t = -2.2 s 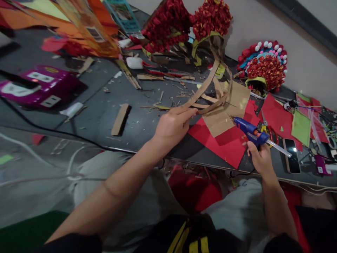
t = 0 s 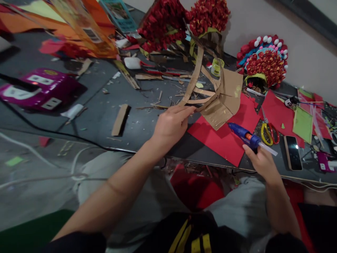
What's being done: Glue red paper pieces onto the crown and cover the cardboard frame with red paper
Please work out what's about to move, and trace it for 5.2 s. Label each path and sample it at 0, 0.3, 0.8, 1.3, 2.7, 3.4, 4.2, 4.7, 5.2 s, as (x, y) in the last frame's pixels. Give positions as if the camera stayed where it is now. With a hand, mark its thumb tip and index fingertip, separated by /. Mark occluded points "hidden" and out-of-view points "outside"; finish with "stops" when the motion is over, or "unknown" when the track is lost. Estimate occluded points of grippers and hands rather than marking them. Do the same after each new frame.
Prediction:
cardboard crown frame: (212, 89) (212, 88) (201, 75) (194, 70) (208, 86) (206, 86) (205, 84) (204, 79) (197, 44)
blue hot glue gun: (246, 136) (260, 128) (280, 113) (277, 117) stops
large red paper sheet: (225, 137) (225, 137) (225, 137) (225, 137) (253, 114) (251, 113) (239, 118) (235, 114) (237, 60)
left hand: (186, 112)/(197, 113) (184, 111)/(195, 110) (174, 99)/(183, 97) (168, 98)/(180, 94) (189, 114)/(201, 109) (190, 114)/(201, 111) (188, 114)/(199, 109) (188, 112)/(197, 106) (189, 63)/(194, 67)
right hand: (242, 147)/(242, 147) (256, 137)/(256, 136) (277, 117)/(281, 115) (246, 133)/(250, 139) (266, 135)/(267, 133) (265, 135)/(265, 132) (262, 133)/(257, 135) (267, 135)/(262, 141) (266, 134)/(260, 139)

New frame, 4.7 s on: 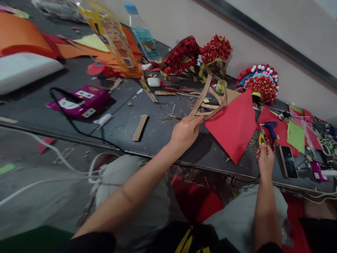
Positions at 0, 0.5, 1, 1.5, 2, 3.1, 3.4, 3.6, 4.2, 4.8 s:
cardboard crown frame: (212, 97) (210, 75) (208, 87) (206, 91) (201, 88) (201, 90) (204, 90) (205, 92) stops
large red paper sheet: (236, 125) (237, 85) (239, 99) (231, 101) (227, 95) (228, 93) (232, 96) (232, 98) stops
thin wooden stick: hidden (232, 133) (232, 133) (231, 134) (245, 150) (236, 138) (218, 120) (229, 122) (224, 124) (236, 127)
left hand: (197, 122)/(204, 118) (203, 87)/(206, 89) (200, 101)/(203, 98) (198, 107)/(204, 105) (197, 111)/(202, 108) (206, 114)/(209, 112) (210, 120)/(214, 118) (210, 121)/(214, 117) stops
right hand: (263, 143)/(260, 149) (262, 143)/(258, 147) (232, 138)/(227, 136) (224, 141)/(220, 140) (248, 176)/(247, 169) (230, 163)/(226, 162) (218, 146)/(216, 143) (222, 147)/(220, 143) (223, 148)/(220, 145) (232, 149)/(229, 146)

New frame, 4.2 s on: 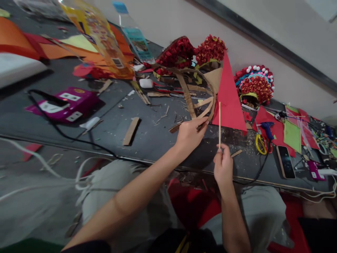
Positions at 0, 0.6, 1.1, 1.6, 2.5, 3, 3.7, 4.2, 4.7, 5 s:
cardboard crown frame: (200, 93) (202, 93) (205, 97) (205, 96) (208, 97) (206, 97) stops
large red paper sheet: (229, 100) (228, 101) (232, 105) (232, 104) (234, 109) (232, 106) stops
thin wooden stick: (220, 125) (232, 128) (233, 128) (237, 127) (237, 128) (233, 128) (229, 126) (242, 128) (235, 128) (234, 128)
right hand: (219, 150)/(216, 147) (228, 151)/(226, 147) (227, 152)/(224, 148) (231, 150)/(229, 146) (229, 152)/(227, 148) (226, 152)/(223, 148) (230, 150)/(227, 146) (237, 150)/(235, 146) (233, 151)/(230, 146) (232, 151)/(229, 147)

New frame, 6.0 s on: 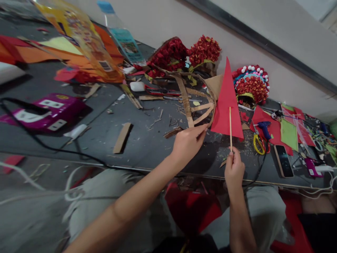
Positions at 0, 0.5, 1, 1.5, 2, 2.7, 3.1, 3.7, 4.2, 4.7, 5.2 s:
thin wooden stick: (231, 129) (233, 130) (232, 129) (231, 131) (230, 132) (232, 131) (236, 131) (234, 141) (233, 145) stops
left hand: (204, 130)/(209, 126) (205, 130)/(209, 126) (205, 132)/(210, 128) (205, 133)/(211, 128) (205, 133)/(211, 129) (206, 135)/(212, 130) (204, 125)/(209, 121) (159, 101)/(178, 92) (165, 104)/(191, 97) (164, 102)/(192, 101) (165, 101)/(191, 101)
right hand: (232, 153)/(229, 149) (232, 154)/(229, 149) (233, 152)/(230, 146) (230, 155)/(230, 145) (227, 156)/(229, 146) (228, 157)/(229, 147) (237, 154)/(237, 147) (239, 160)/(239, 155) (191, 171)/(189, 167) (175, 171)/(169, 170) (183, 176)/(180, 177)

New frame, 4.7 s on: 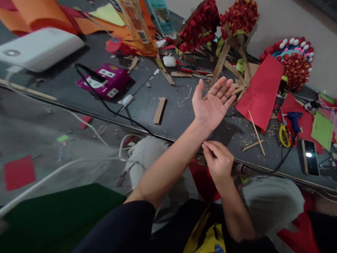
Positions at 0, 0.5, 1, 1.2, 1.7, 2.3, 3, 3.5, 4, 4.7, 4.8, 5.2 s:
cardboard crown frame: (234, 69) (234, 69) (234, 69) (234, 69) (234, 69) (234, 69) (242, 79) (241, 80) (248, 76) (262, 86) (266, 98) (271, 116)
large red paper sheet: (262, 93) (262, 93) (262, 93) (262, 93) (262, 93) (262, 93) (262, 93) (263, 100) (272, 92) outside outside (328, 52)
thin wooden stick: (256, 132) (256, 132) (256, 132) (256, 132) (256, 132) (256, 132) (251, 125) (264, 121) (289, 116) (292, 119) (286, 120) (283, 143)
left hand: (201, 77)/(227, 78) (202, 76)/(227, 78) (201, 79)/(226, 77) (195, 78)/(214, 69) (196, 76)/(214, 72) (192, 73)/(208, 72) (241, 112)/(245, 111) (236, 106)/(241, 105) (239, 85)/(246, 84) (242, 66)/(234, 64) (245, 80)/(236, 76) (252, 105)/(242, 101)
right hand: (206, 146)/(200, 145) (212, 153)/(208, 153) (225, 171)/(221, 171) (223, 172)/(219, 170) (195, 161)/(191, 140) (235, 159)/(235, 163) (255, 136)/(253, 137) (269, 132)/(260, 131) (288, 130)/(277, 127) (292, 131)/(290, 126) (288, 132)/(286, 127) (290, 136)/(293, 122)

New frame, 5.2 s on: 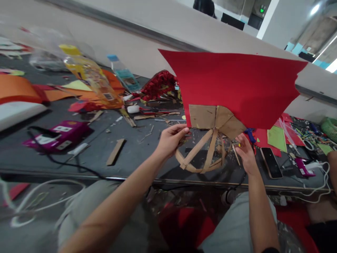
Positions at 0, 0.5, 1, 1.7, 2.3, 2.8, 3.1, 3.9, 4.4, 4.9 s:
cardboard crown frame: (212, 134) (216, 149) (211, 162) (212, 165) (219, 157) (211, 157) (207, 164) (220, 130) (224, 132) (224, 133)
large red paper sheet: (234, 88) (239, 93) (206, 113) (169, 128) (215, 125) (211, 125) (200, 128) (193, 180) (204, 158) (207, 166)
left hand: (192, 129)/(188, 128) (191, 147)/(194, 135) (138, 131)/(196, 139) (129, 127)/(191, 131) (156, 116)/(155, 112) (167, 128)/(170, 127) (132, 108)/(160, 114) (187, 144)/(194, 139) (203, 166)/(205, 134) (204, 162)/(208, 142)
right hand: (236, 146)/(240, 134) (238, 148)/(240, 145) (233, 150)/(234, 145) (233, 153)/(234, 148) (238, 158)/(233, 159) (232, 156)/(224, 156) (227, 161)/(218, 160) (234, 155)/(225, 149) (238, 154)/(229, 149) (239, 156)/(229, 151)

